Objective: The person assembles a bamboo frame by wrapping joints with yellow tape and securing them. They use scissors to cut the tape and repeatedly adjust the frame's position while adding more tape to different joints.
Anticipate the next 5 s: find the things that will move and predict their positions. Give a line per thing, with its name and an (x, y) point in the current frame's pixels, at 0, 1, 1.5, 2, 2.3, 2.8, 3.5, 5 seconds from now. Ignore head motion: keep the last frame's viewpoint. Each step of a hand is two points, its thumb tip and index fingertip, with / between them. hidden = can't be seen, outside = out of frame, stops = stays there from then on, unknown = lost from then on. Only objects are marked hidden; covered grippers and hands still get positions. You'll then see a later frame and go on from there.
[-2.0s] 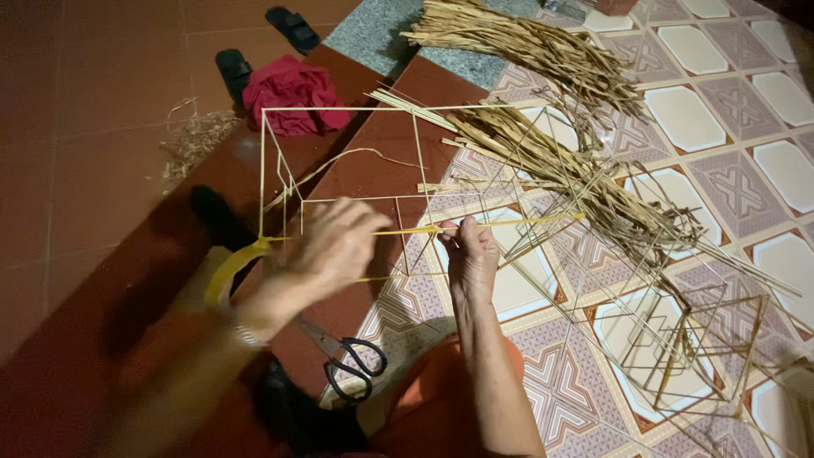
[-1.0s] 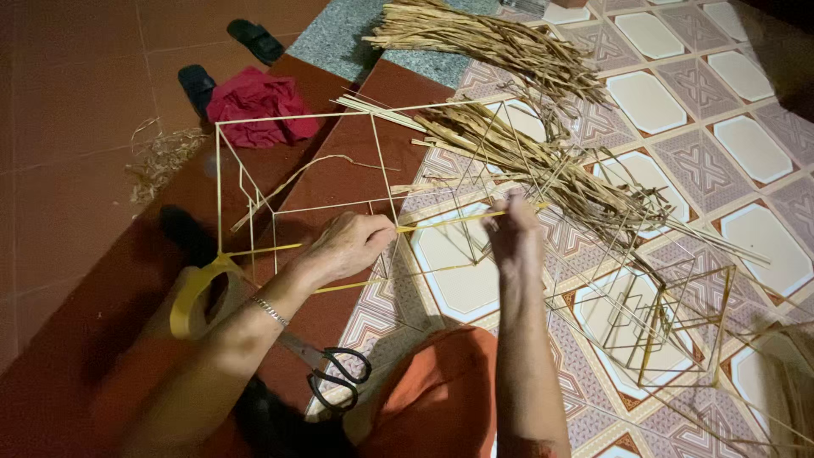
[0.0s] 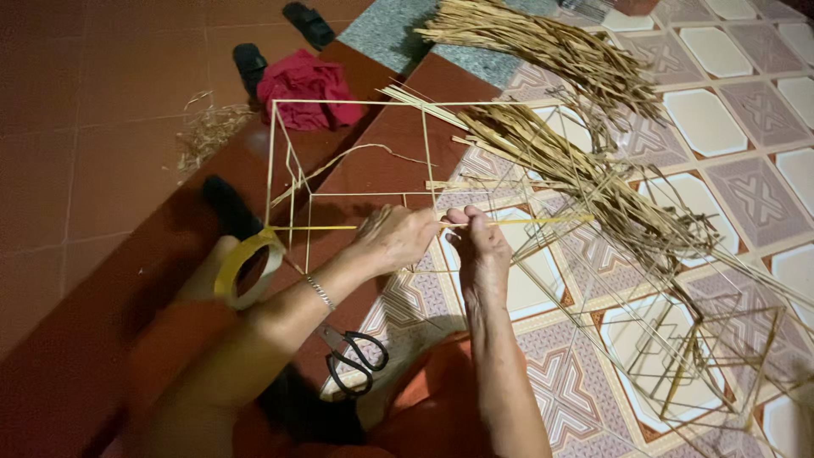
box-shaped bamboo stick frame: (422, 183) (436, 187) (413, 182) (419, 180) (415, 181) (426, 183) (432, 181) (443, 188)
roll of yellow tape: (248, 270) (248, 270) (256, 323) (313, 321) (330, 328) (345, 340) (371, 344) (363, 321)
left hand: (432, 221)/(423, 231) (336, 198)/(325, 179) (308, 288)/(299, 276) (339, 314)/(334, 284) (355, 337)/(355, 308) (347, 353)/(355, 333) (398, 380)/(385, 336) (394, 363)/(372, 337)
right hand: (480, 218)/(470, 211) (480, 205)/(459, 213) (481, 196)/(472, 207) (516, 164)/(493, 175) (511, 244)/(508, 242) (407, 302)/(402, 279) (408, 299)/(396, 295) (439, 333)/(432, 336)

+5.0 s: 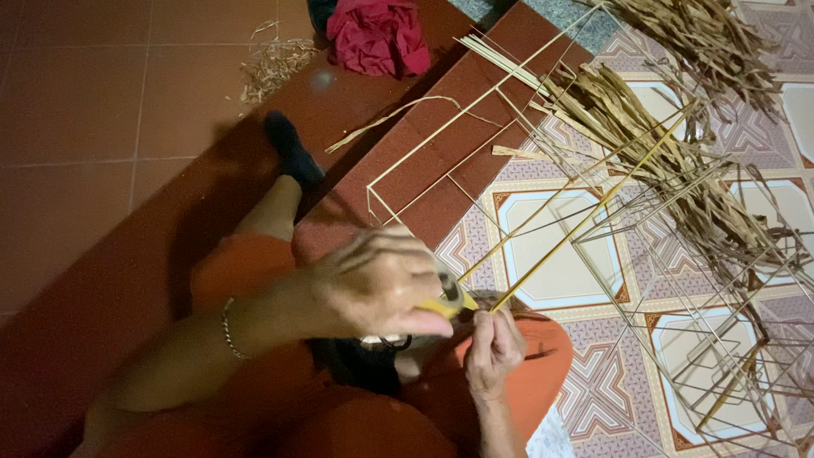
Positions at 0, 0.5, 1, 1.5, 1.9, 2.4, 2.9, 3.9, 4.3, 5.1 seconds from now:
box-shaped bamboo stick frame: (528, 159) (530, 167) (525, 167) (529, 171) (505, 171) (471, 135) (461, 110) (474, 117) (482, 111) (482, 110)
roll of yellow tape: (439, 290) (353, 220) (348, 178) (357, 181) (331, 185) (299, 191) (374, 229) hidden hidden hidden
left hand: (449, 336)/(429, 305) (357, 237)/(347, 236) (365, 194)/(348, 181) (376, 186)/(378, 162) (377, 212)/(368, 213) (356, 226)/(350, 225) (440, 258)/(465, 236) (457, 274)/(456, 257) (457, 261)/(452, 257) (456, 262)/(444, 256)
right hand: (486, 311)/(478, 313) (493, 311)/(479, 312) (492, 310)/(479, 316) (495, 314)/(479, 315) (495, 312)/(480, 308) (520, 271)/(502, 272) (597, 225)/(594, 212) (574, 223)/(575, 216) (559, 250)/(553, 239) (526, 246)/(509, 236)

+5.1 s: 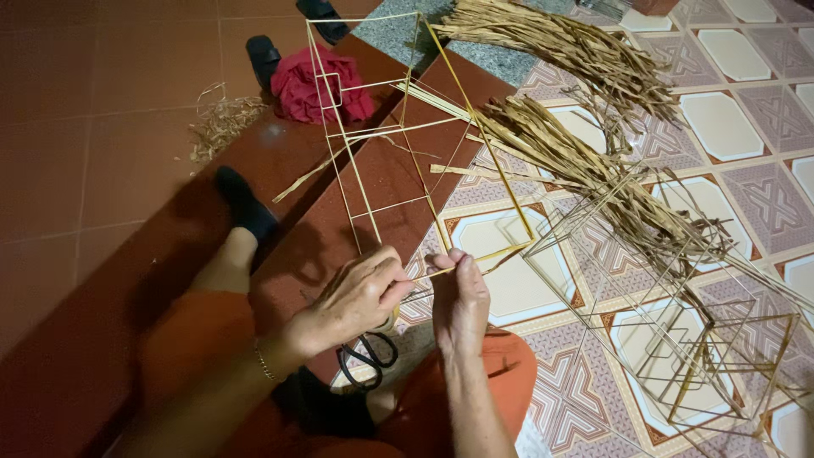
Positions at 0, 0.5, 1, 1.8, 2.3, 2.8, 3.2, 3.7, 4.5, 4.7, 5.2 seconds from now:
box-shaped bamboo stick frame: (410, 146) (406, 147) (399, 145) (393, 139) (405, 142) (414, 145) (413, 146) (419, 145) (408, 181) (388, 199) (376, 199)
roll of yellow tape: hidden hidden hidden hidden hidden (422, 306) (407, 302) (408, 291) (455, 316) (491, 330) (483, 308)
left hand: (408, 286)/(396, 282) (411, 284)/(402, 276) (408, 282)/(401, 284) (425, 277)/(417, 275) (450, 286)/(451, 282) (414, 315)/(416, 310) (415, 331)/(413, 314) (423, 325)/(425, 304) (440, 333)/(436, 330) (460, 366)/(478, 343) (473, 329)/(485, 309)
right hand: (470, 260)/(454, 254) (447, 266)/(431, 252) (474, 245)/(449, 229) (444, 259)/(423, 254) (470, 263)/(449, 265) (470, 258)/(450, 255) (470, 264)/(453, 271) (460, 265)/(447, 272) (517, 281)/(509, 304) (548, 284)/(535, 303) (534, 280)/(522, 283)

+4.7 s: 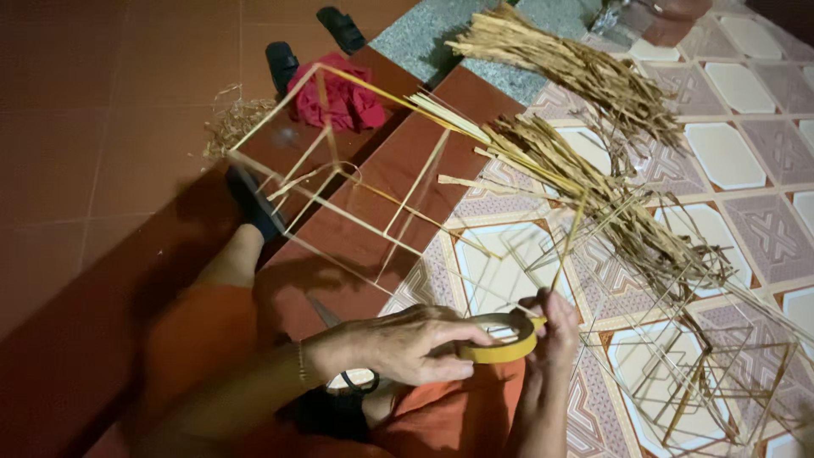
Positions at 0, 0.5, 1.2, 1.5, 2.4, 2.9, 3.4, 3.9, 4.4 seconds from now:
box-shaped bamboo stick frame: (401, 204) (388, 203) (391, 203) (397, 200) (402, 217) (398, 223) (405, 213) (430, 200) (428, 204)
roll of yellow tape: (496, 337) (489, 315) (477, 301) (389, 272) (181, 227) (179, 220) (198, 217) (246, 252) hidden
left hand: (463, 371)/(482, 349) (478, 335)/(491, 317) (482, 319)/(490, 310) (406, 275)/(398, 281) (196, 219)/(187, 216) (210, 211)/(180, 208) (215, 209)/(219, 205) (277, 258)/(273, 249) (272, 255)/(281, 245)
right hand: (553, 296)/(539, 315) (540, 292)/(527, 295) (535, 297)/(522, 309) (543, 297)/(530, 306) (549, 296)/(541, 302) unknown

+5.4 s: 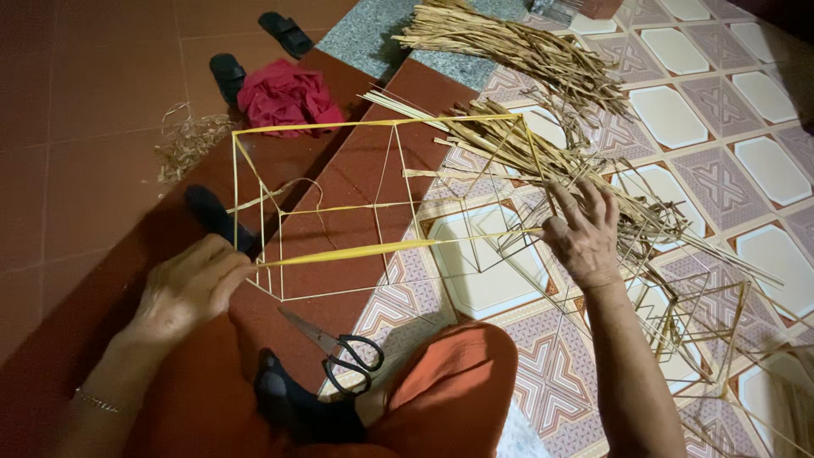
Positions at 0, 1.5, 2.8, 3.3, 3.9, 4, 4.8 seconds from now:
box-shaped bamboo stick frame: (394, 204) (416, 201) (413, 200) (420, 197) (415, 197) stops
left hand: (242, 270)/(245, 266) (285, 265)/(292, 257) (407, 255)/(410, 260) (399, 255)/(393, 250) (351, 262)/(356, 258) (359, 259)/(358, 263) (382, 253)/(371, 253)
right hand: (538, 226)/(554, 227) (505, 242)/(491, 253) (433, 250)/(435, 245) (438, 247)/(436, 241) (433, 246)/(432, 245) (434, 246)/(432, 245) (405, 255)/(398, 257)

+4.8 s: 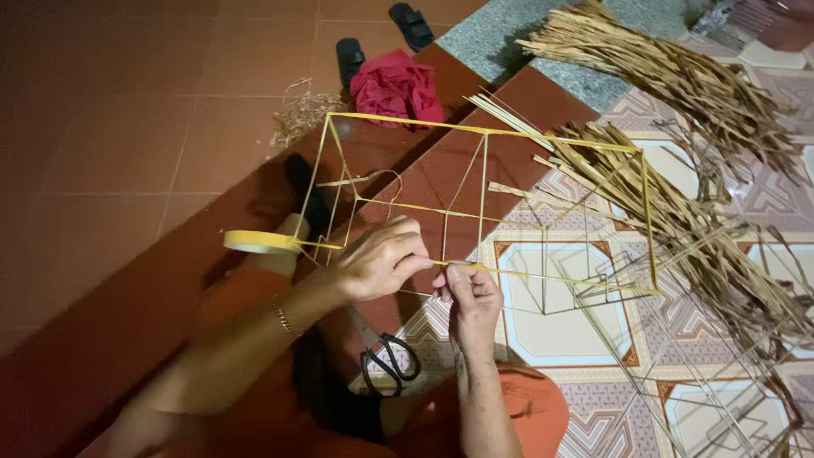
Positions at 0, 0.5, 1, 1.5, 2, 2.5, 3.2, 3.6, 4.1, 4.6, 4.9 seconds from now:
box-shaped bamboo stick frame: (477, 210) (473, 212) (472, 214) (477, 211) (479, 213) (482, 212) (488, 205) (471, 209) (454, 206) (439, 207) (440, 208)
roll of yellow tape: (261, 242) (261, 242) (261, 242) (261, 242) (261, 242) (261, 242) (261, 242) (261, 242) (269, 239) (241, 253) (259, 247)
left hand: (429, 264)/(418, 261) (427, 268)/(417, 264) (427, 267)/(426, 255) (461, 268)/(454, 270) (469, 266)/(461, 268) (478, 248)/(467, 254) (485, 244)/(473, 244) (450, 211)/(456, 189) (300, 233)/(297, 217) (282, 244)/(287, 245) (292, 237)/(297, 243)
right hand: (455, 270)/(448, 271) (474, 268)/(451, 261) (527, 269)/(508, 251) (545, 277)/(535, 269) (591, 280)/(574, 274) (285, 389)/(271, 372) (370, 305)/(366, 298) (464, 251)/(464, 242) (392, 248)/(390, 240) (356, 238)/(366, 236) (354, 239)/(365, 239)

